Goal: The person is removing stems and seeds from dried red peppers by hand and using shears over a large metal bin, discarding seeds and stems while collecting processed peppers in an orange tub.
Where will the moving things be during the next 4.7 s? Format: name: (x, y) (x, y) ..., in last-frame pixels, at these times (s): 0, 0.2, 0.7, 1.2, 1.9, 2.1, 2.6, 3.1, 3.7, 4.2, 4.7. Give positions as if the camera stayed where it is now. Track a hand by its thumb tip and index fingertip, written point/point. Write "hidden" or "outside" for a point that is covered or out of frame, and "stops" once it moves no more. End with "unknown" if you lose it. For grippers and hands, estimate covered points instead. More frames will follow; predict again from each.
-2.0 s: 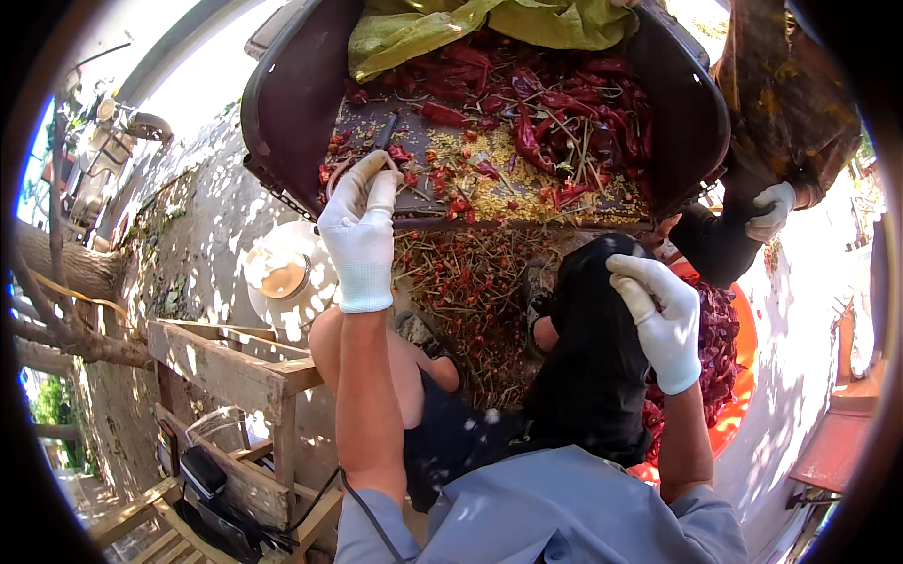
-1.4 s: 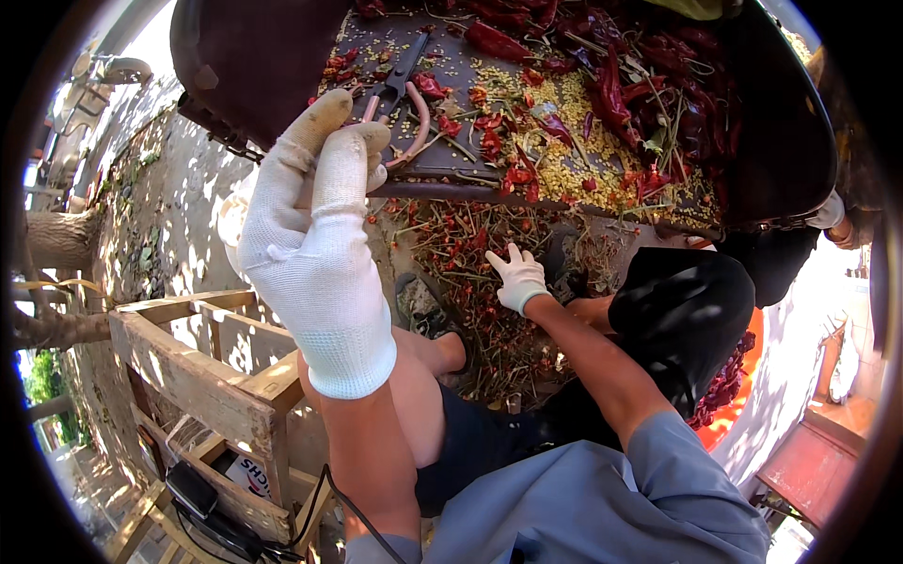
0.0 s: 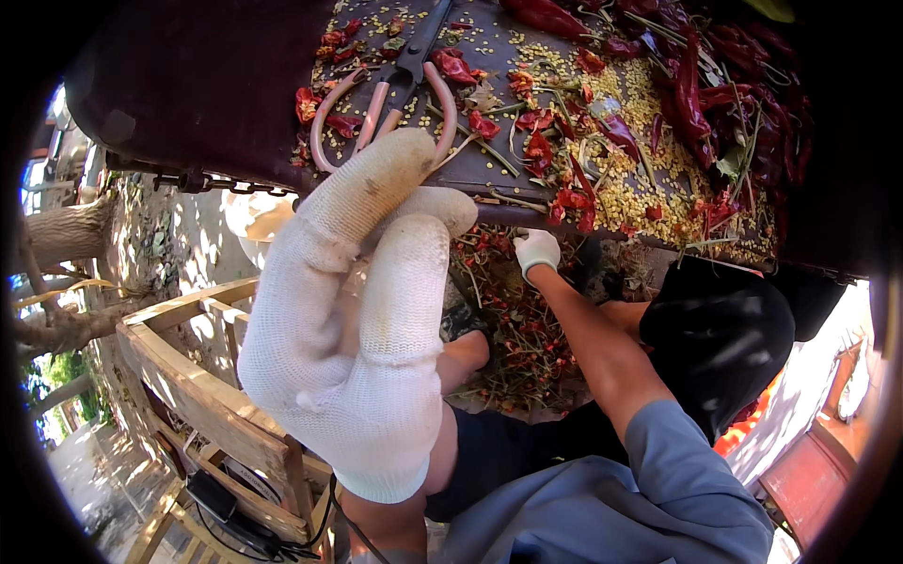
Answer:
bunch of pepper stems with red caps: hidden hidden hidden hidden hidden hidden hidden (487, 253) (619, 320) (577, 297) (567, 295)
left hand: (420, 231)/(386, 143) (422, 221)/(385, 147) (423, 218)/(394, 141) (445, 211)/(425, 142) (456, 211)/(437, 143) (457, 215)/(441, 142) (472, 232)/(450, 160) (457, 197)/(446, 146) (586, 331)/(595, 278) (558, 306)/(559, 270) (545, 304)/(554, 280)
right hand: (516, 239)/(524, 234) (528, 245)/(532, 237) (536, 251)/(537, 237) (536, 260)/(540, 259) (504, 249)/(506, 245) (499, 243)/(502, 242) (484, 250)/(483, 233) (490, 247)/(494, 236) (630, 332)/(645, 288) (588, 314)/(591, 253) (583, 309)/(573, 273)

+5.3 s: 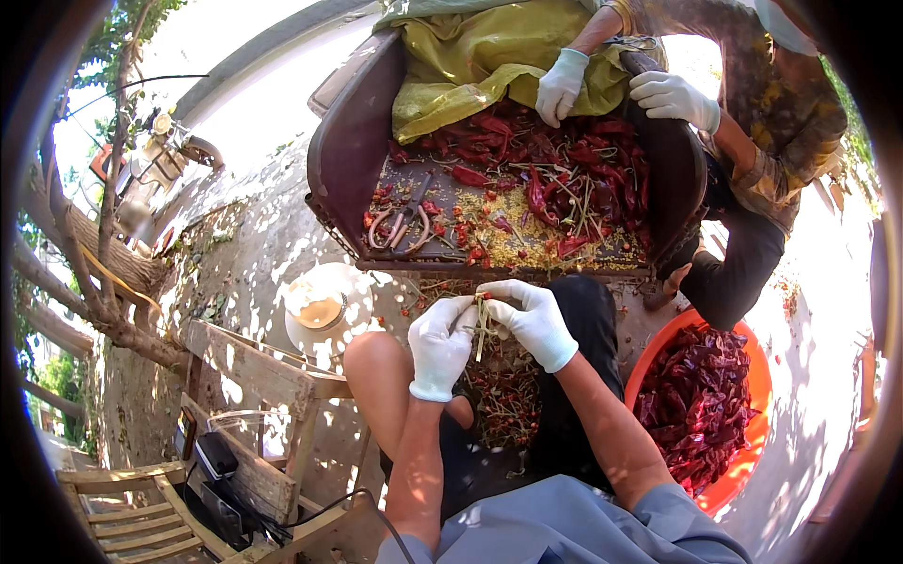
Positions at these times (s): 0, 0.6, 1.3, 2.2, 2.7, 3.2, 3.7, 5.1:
bunch of pepper stems with red caps: (483, 305) (486, 303) (485, 304) (483, 314) (489, 315) (497, 322) (508, 311) (492, 292)
left hand: (473, 310)/(471, 298) (478, 306)/(477, 295) (477, 306)/(473, 294) (450, 298)/(464, 303) (451, 295)/(460, 286) (461, 302)/(473, 293) (472, 303)/(478, 299) (487, 313)/(483, 310)
right hand: (487, 304)/(482, 293) (492, 303)/(492, 298) (490, 306)/(489, 298) (495, 316)/(494, 316) (496, 310)/(489, 297) (501, 304)/(496, 283) (511, 283)/(494, 283) (495, 302)/(495, 307)

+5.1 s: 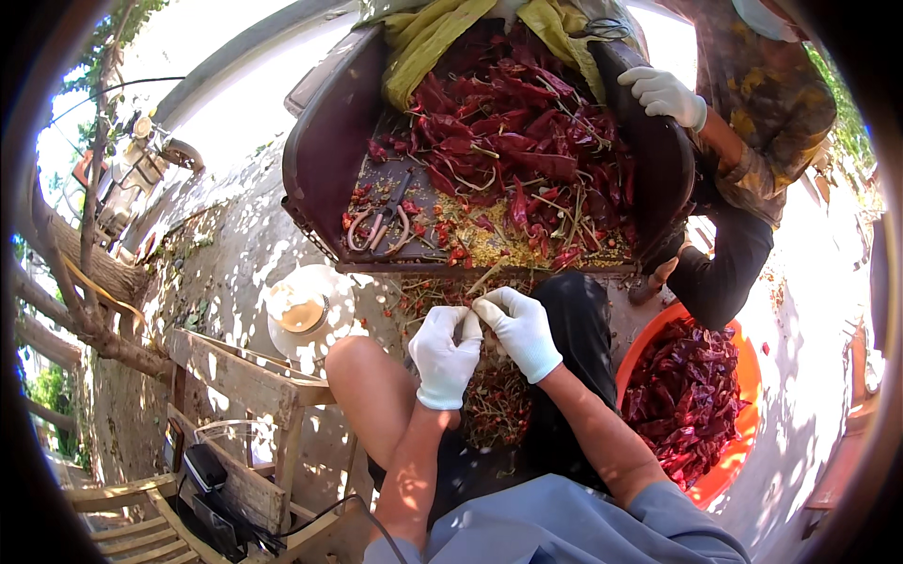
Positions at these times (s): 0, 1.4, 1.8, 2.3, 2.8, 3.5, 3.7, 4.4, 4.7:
bunch of pepper stems with red caps: (476, 293) (483, 303) (488, 294) (487, 303) (493, 300) (493, 308) (486, 307) (484, 300) (487, 294)
left hand: (471, 315)/(467, 312) (470, 312)/(477, 323) (459, 309)/(471, 315) (467, 309)/(478, 315) (450, 317)/(460, 314) (485, 313)/(475, 311) (484, 316)/(473, 312) (484, 313)/(479, 312) (491, 311)/(484, 307)
right hand: (479, 304)/(478, 308) (486, 313)/(483, 309) (494, 295)/(482, 298) (488, 307)/(480, 304) (494, 293)/(484, 295) (502, 296)/(491, 277) (497, 299)/(488, 285) (497, 294)/(487, 283) (500, 291)/(487, 280)

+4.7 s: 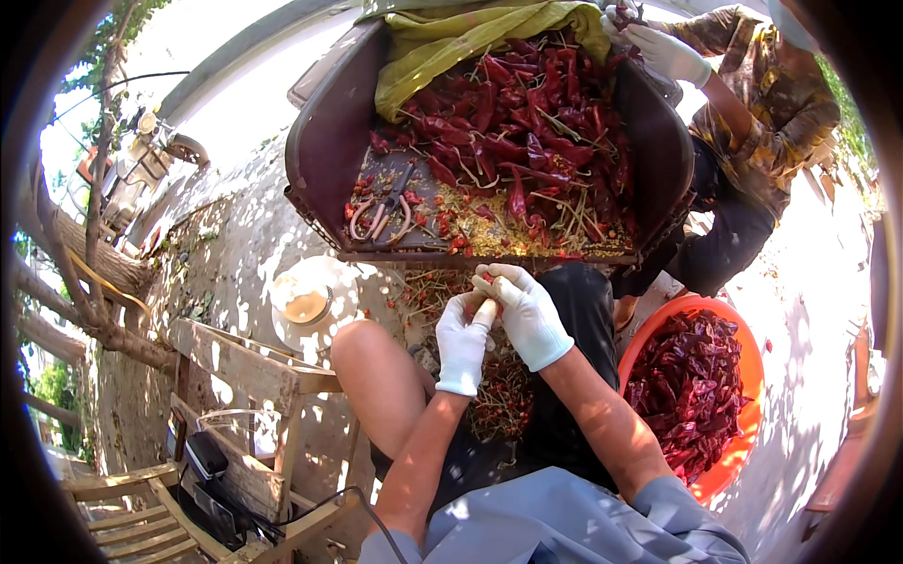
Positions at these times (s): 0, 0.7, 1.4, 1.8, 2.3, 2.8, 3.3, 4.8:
bunch of pepper stems with red caps: (487, 283) (474, 301) (473, 295) (482, 297) (484, 302) (482, 305) hidden hidden
left hand: (491, 300)/(484, 296) (466, 299)/(475, 292) (465, 298)/(468, 298) (478, 303)/(479, 303) (468, 299)/(476, 306) (470, 302)/(478, 294) (498, 312)/(505, 311) (469, 190)/(501, 196)
right hand: (499, 279)/(487, 269) (490, 304)/(482, 290) (487, 303)/(491, 300) (490, 303)/(493, 298) (496, 299)/(490, 306) (495, 308)/(493, 295) (511, 326)/(516, 327) (611, 379)/(599, 384)

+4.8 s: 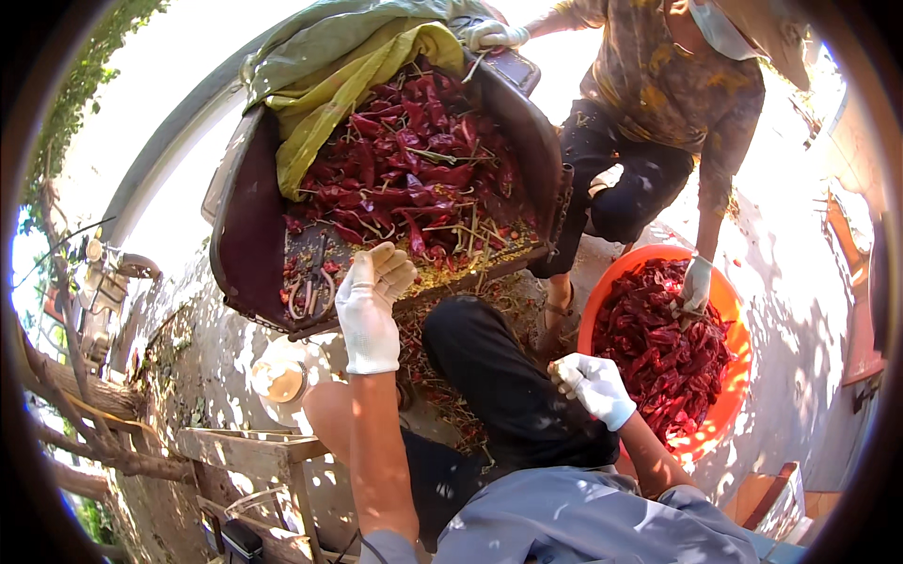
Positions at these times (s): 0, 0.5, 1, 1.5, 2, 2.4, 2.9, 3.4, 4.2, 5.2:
curved dried red pepper: (416, 237) (416, 237) (408, 241) (414, 284) (403, 299) (394, 311) (383, 297) (381, 308) (379, 326) (379, 343)
wrinkled dried red pepper: hidden hidden hidden (419, 219) (419, 219) (419, 219) (418, 220) (417, 287) (395, 307) (381, 326)
left hand: (357, 255)/(388, 248) (333, 266)/(355, 261) (366, 272)/(369, 262) (424, 293)/(414, 268) (430, 304)/(426, 293) (384, 290)/(388, 274) (401, 290)/(397, 279) (429, 303)/(414, 265) (382, 293)/(389, 289) (369, 280)/(376, 291)
right hand: (558, 365)/(550, 373) (440, 267)/(456, 255) (433, 250)/(435, 244) (443, 277)/(433, 272) (435, 290)/(432, 287) (468, 260)/(460, 246) (453, 217)/(453, 208) (434, 280)/(433, 282) (462, 268)/(453, 262) (478, 218)/(479, 216)

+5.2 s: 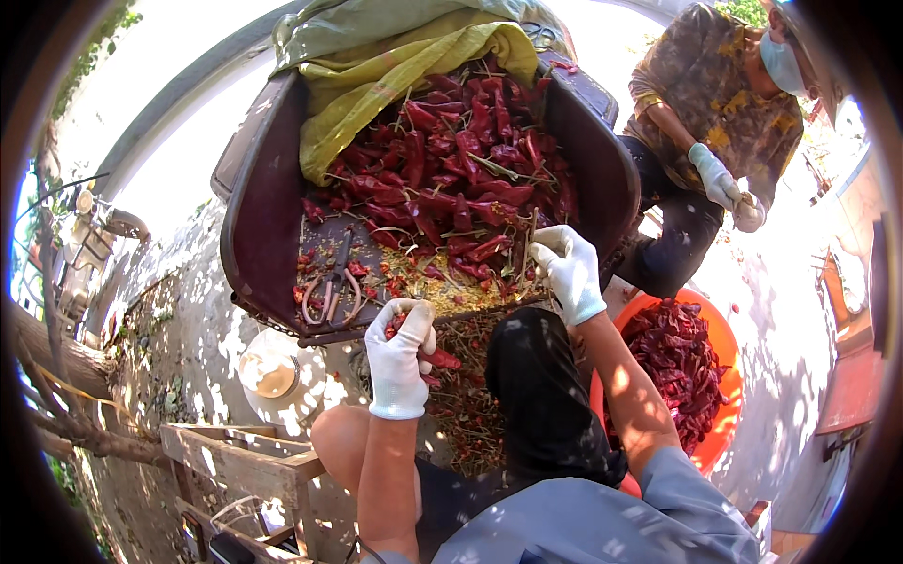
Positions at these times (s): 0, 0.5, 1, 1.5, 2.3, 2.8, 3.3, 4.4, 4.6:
curved dried red pepper: (427, 374) (437, 377) (437, 374) (441, 369) (424, 369) (494, 368) (563, 364) hidden hidden
wrinkled dried red pepper: (437, 358) (449, 360) (446, 358) (448, 346) (434, 344) (513, 347) (591, 346) hidden hidden
slender dried red pepper: (487, 250) (487, 250) (470, 247) (442, 306) (383, 303) (434, 318) (594, 322) hidden hidden
dark dried red pepper: hidden hidden hidden (472, 270) (449, 261) (472, 300) (604, 434) (495, 298) (488, 294)
left hand: (424, 302)/(427, 313) (435, 302)/(439, 313) (439, 299)/(442, 303) (425, 295)/(426, 298) (402, 299)/(403, 282) (460, 314)/(454, 299) (571, 287)/(577, 278) (375, 324)/(372, 313) (327, 285)/(318, 274)
right hand: (535, 245)/(535, 242) (550, 286)/(544, 272) (495, 241)/(495, 230) (474, 313)/(469, 290) (462, 259)/(459, 241) (477, 315)/(470, 280) (600, 434)/(597, 414) (494, 292)/(483, 295) (491, 296)/(481, 300)

